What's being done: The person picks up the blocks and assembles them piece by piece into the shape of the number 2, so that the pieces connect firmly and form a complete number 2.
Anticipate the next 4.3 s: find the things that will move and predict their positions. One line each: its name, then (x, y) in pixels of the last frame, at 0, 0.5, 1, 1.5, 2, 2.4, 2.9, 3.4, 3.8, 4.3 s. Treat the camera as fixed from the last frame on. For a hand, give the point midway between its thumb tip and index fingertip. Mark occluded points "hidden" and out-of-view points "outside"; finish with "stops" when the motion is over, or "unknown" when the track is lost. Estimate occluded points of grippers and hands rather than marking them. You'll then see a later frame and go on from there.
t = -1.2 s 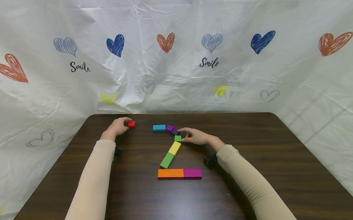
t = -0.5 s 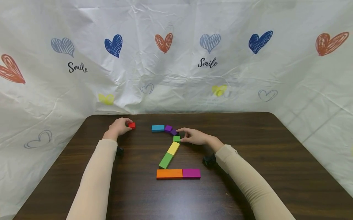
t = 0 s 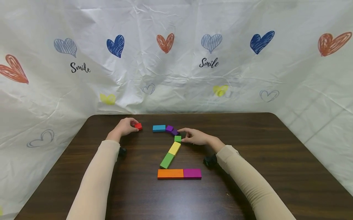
small red cube block: (138, 126) (144, 127) (147, 128) stops
left hand: (142, 127) (149, 127) (151, 129) stops

